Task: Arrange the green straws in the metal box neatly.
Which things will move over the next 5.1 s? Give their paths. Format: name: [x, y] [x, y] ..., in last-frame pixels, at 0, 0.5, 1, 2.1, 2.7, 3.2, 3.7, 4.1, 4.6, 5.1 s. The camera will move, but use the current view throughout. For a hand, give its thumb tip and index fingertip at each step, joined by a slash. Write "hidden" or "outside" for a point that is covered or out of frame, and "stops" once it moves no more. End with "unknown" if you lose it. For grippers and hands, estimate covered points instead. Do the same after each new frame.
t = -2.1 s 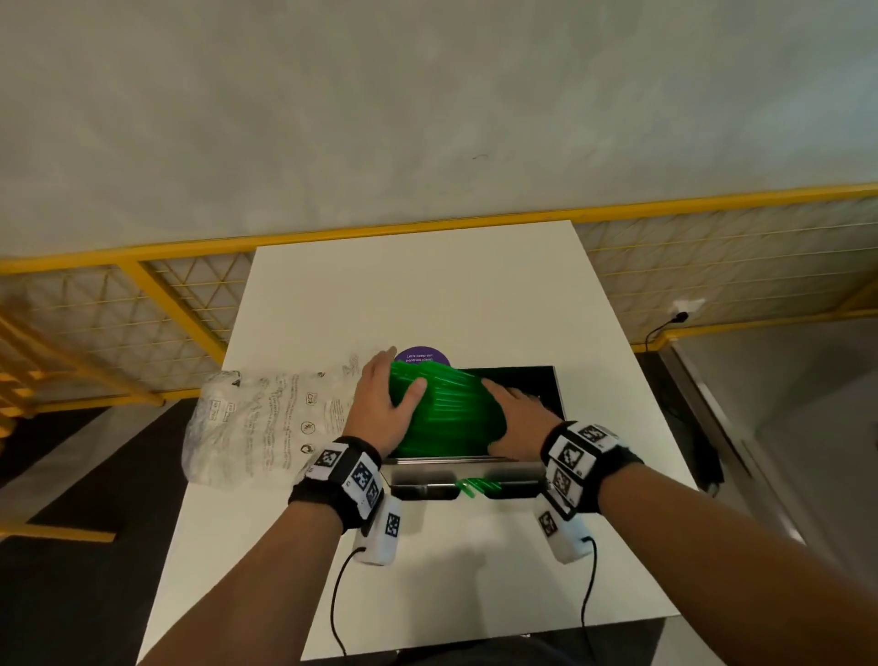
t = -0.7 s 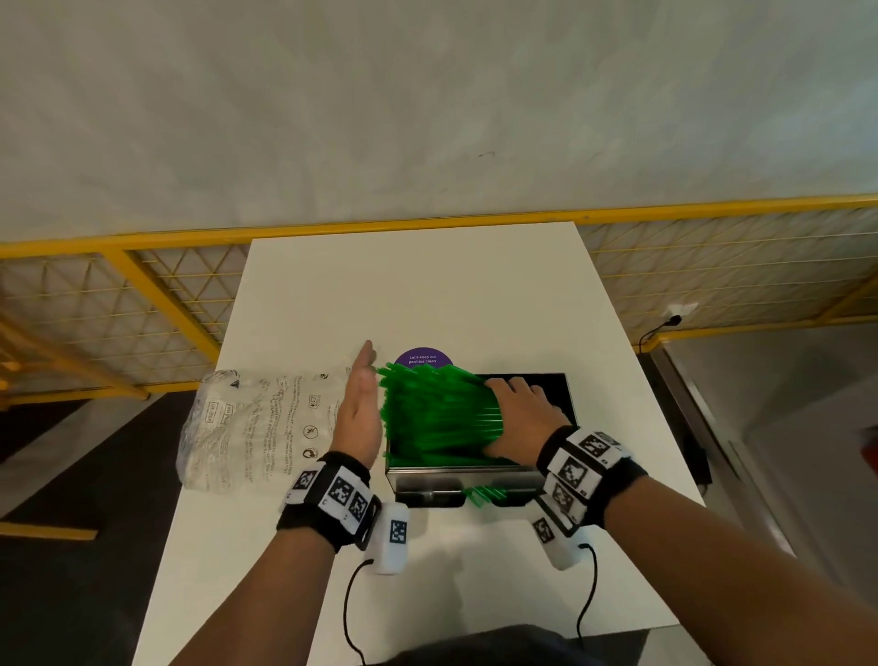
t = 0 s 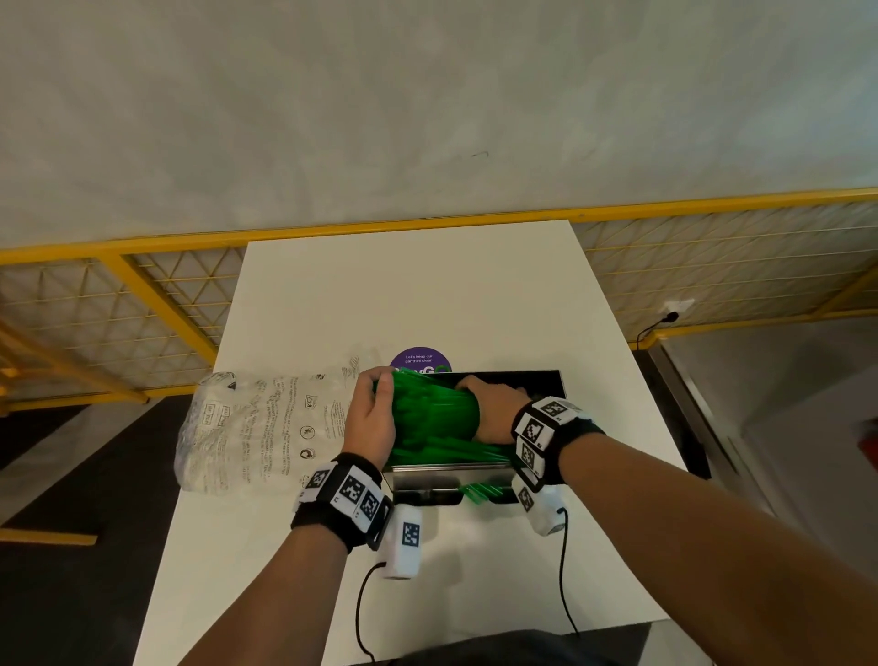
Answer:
large bundle of green straws: [438, 416] [434, 411] [434, 414] [462, 408] [461, 404] [459, 403] [457, 399] stops
left hand: [385, 374]/[397, 373] [380, 373]/[386, 373] [380, 377]/[380, 356] [433, 444]/[430, 428] [423, 421]/[424, 422] [446, 448]/[441, 430] [438, 431]/[435, 414] [440, 437]/[437, 422] [427, 426]/[385, 378] [416, 416]/[391, 378]
right hand: [468, 441]/[457, 392] [463, 431]/[453, 374] [468, 438]/[466, 383] [460, 480]/[474, 442] [457, 489]/[454, 447] [461, 490]/[458, 457] [462, 457]/[468, 418] [480, 440]/[488, 426] [451, 481]/[471, 470] [433, 496]/[448, 468]

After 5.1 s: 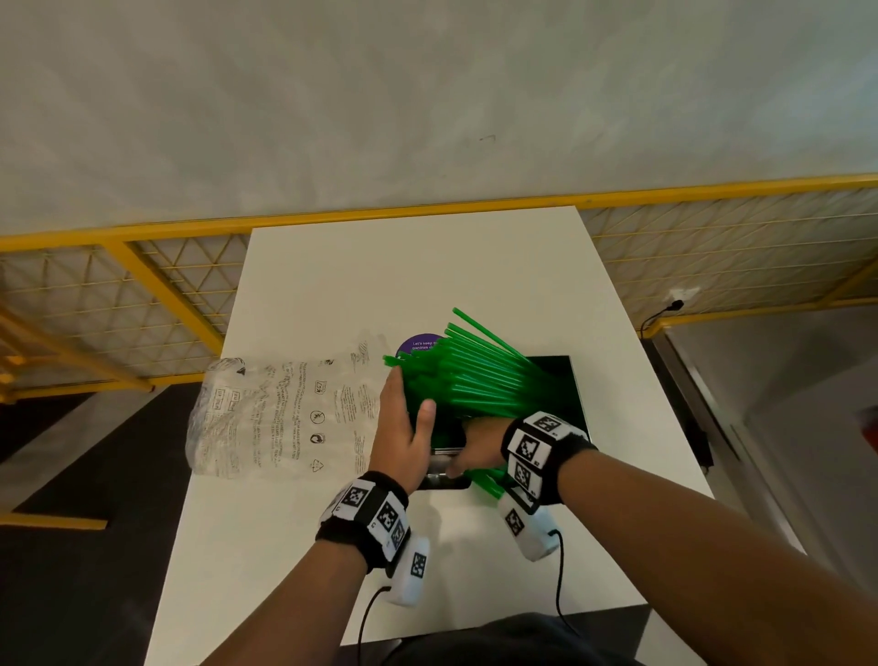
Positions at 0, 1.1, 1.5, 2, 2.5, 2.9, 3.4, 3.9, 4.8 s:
large bundle of green straws: [471, 380] [470, 384] [468, 383] [469, 383] [467, 381] [466, 382] [466, 394] [471, 399] [487, 400]
left hand: [428, 399]/[401, 363] [424, 410]/[403, 371] [426, 410]/[404, 374] [425, 408]/[399, 373] [412, 388]/[384, 359] [414, 404]/[399, 377] [412, 399]/[378, 362] [433, 418]/[395, 366] [424, 401]/[390, 364]
right hand: [443, 479]/[458, 452] [457, 478]/[459, 440] [456, 473]/[463, 425] [451, 475]/[451, 429] [427, 443]/[440, 410] [444, 440]/[454, 419] [491, 434]/[492, 423] [504, 443]/[503, 434] [523, 545]/[519, 512]

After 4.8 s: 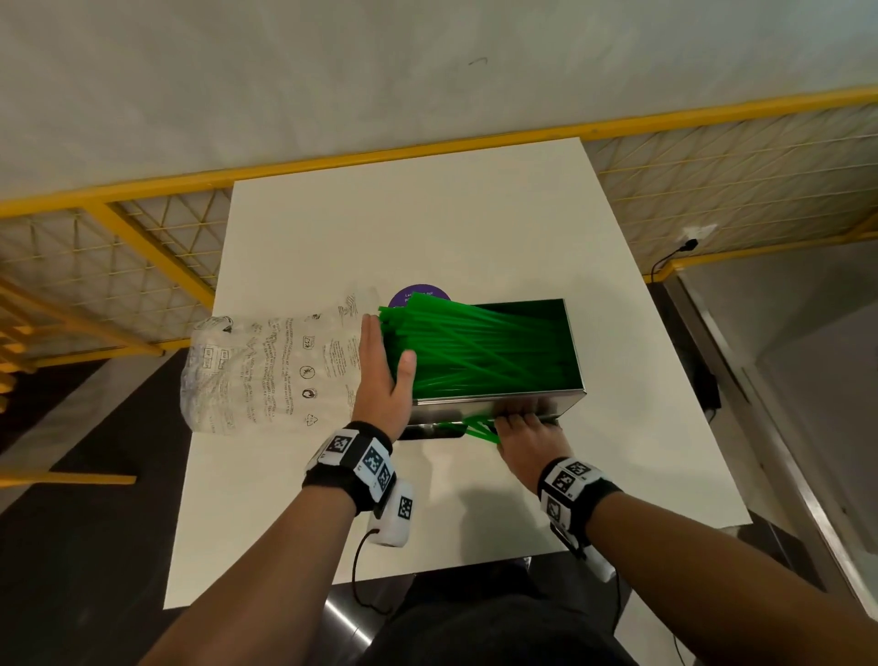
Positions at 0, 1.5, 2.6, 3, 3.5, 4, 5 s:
small bunch of green straws: [484, 433] [479, 418] [507, 446] [653, 468] [456, 373] [490, 378] hidden
left hand: [408, 351]/[372, 315] [407, 345]/[372, 309] [408, 345]/[373, 310] [400, 342]/[373, 309] [332, 315]/[333, 275] [441, 385]/[443, 343] [439, 384]/[443, 375]
right hand: [517, 489]/[514, 458] [515, 429]/[509, 425] [534, 459]/[553, 471] [718, 498]/[709, 498] [526, 366]/[545, 360] [540, 381]/[547, 364] [485, 384]/[468, 362]

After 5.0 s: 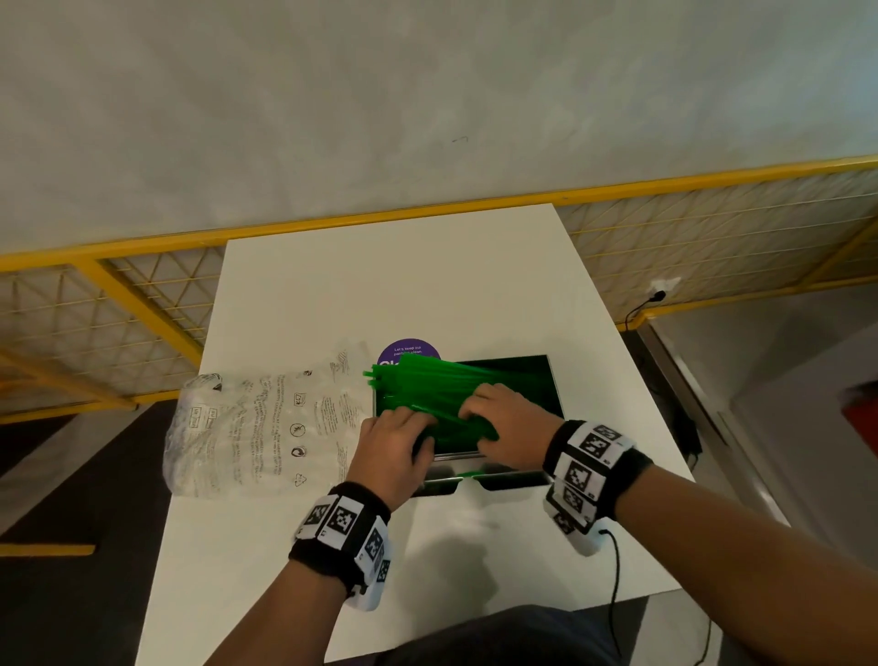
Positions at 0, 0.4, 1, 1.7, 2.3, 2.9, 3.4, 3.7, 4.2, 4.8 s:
large bundle of green straws: [450, 398] [451, 398] [451, 403] [442, 408] [435, 410] [446, 408] [438, 407] [439, 409] [429, 412] [432, 409]
left hand: [432, 441]/[435, 431] [431, 443]/[432, 439] [423, 397]/[419, 357] [402, 382]/[384, 354] [384, 387]/[381, 364] [372, 380]/[359, 352] [374, 388]/[380, 382] [375, 393]/[382, 389] [392, 386]/[402, 370] [374, 372]/[387, 357]
right hand: [477, 440]/[459, 418] [468, 429]/[448, 418] [481, 412]/[472, 385] [474, 435]/[477, 378] [468, 422]/[468, 397] [477, 426]/[471, 364] [425, 421]/[426, 380] [424, 430]/[421, 386] [419, 422]/[416, 404] [420, 405]/[409, 372]

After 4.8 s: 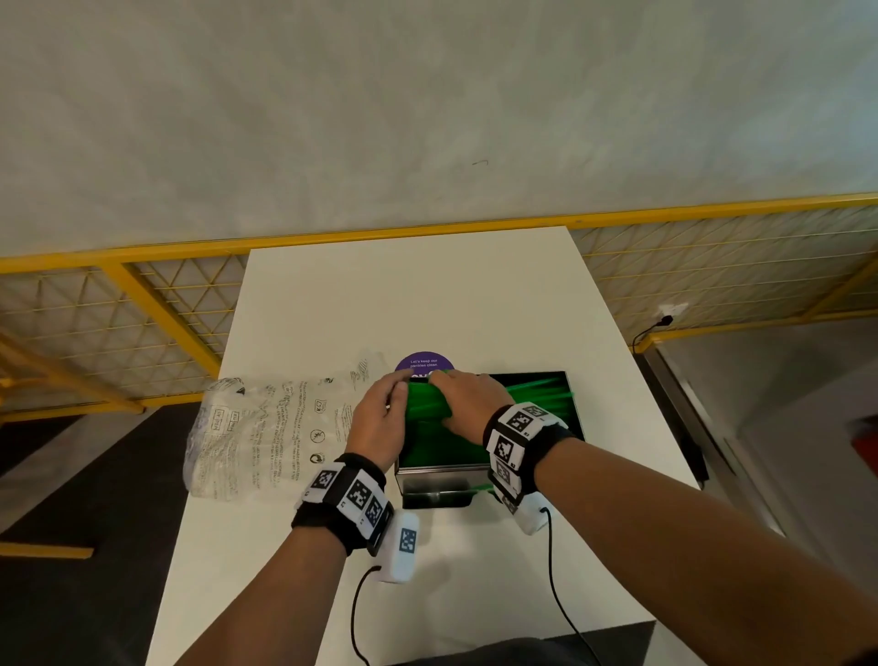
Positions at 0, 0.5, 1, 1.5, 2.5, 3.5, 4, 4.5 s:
large bundle of green straws: [453, 420] [459, 420] [462, 422] [477, 419] [485, 416] [484, 418] stops
left hand: [400, 382]/[412, 368] [420, 381]/[409, 357] [391, 380]/[396, 362] [408, 399]/[417, 395] [471, 482]/[461, 437] [455, 410]/[448, 380] [447, 447]/[453, 416] [468, 452]/[462, 399]
right hand: [441, 416]/[431, 383] [450, 413]/[440, 381] [466, 416]/[453, 381] [503, 449]/[515, 440] [508, 479]/[509, 444] [503, 420]/[502, 382] [506, 452]/[500, 412] [505, 458]/[496, 400]

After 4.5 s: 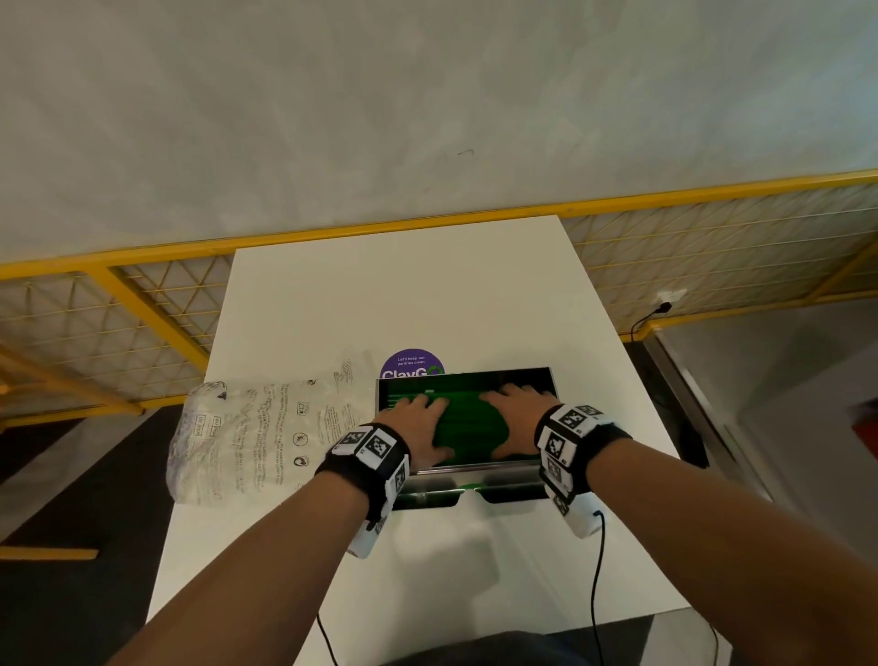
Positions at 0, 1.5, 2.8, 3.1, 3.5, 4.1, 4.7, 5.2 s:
left hand: [451, 452]/[445, 398] [441, 436]/[445, 406] [439, 441]/[433, 393] [416, 458]/[432, 400] [428, 430]/[427, 390] [428, 449]/[442, 396] [416, 433]/[417, 430] [415, 426]/[423, 402]
right hand: [489, 457]/[481, 398] [495, 429]/[481, 391] [469, 440]/[473, 386] [490, 457]/[492, 401] [488, 430]/[498, 389] [499, 436]/[491, 391] [506, 436]/[490, 410] [491, 429]/[490, 405]

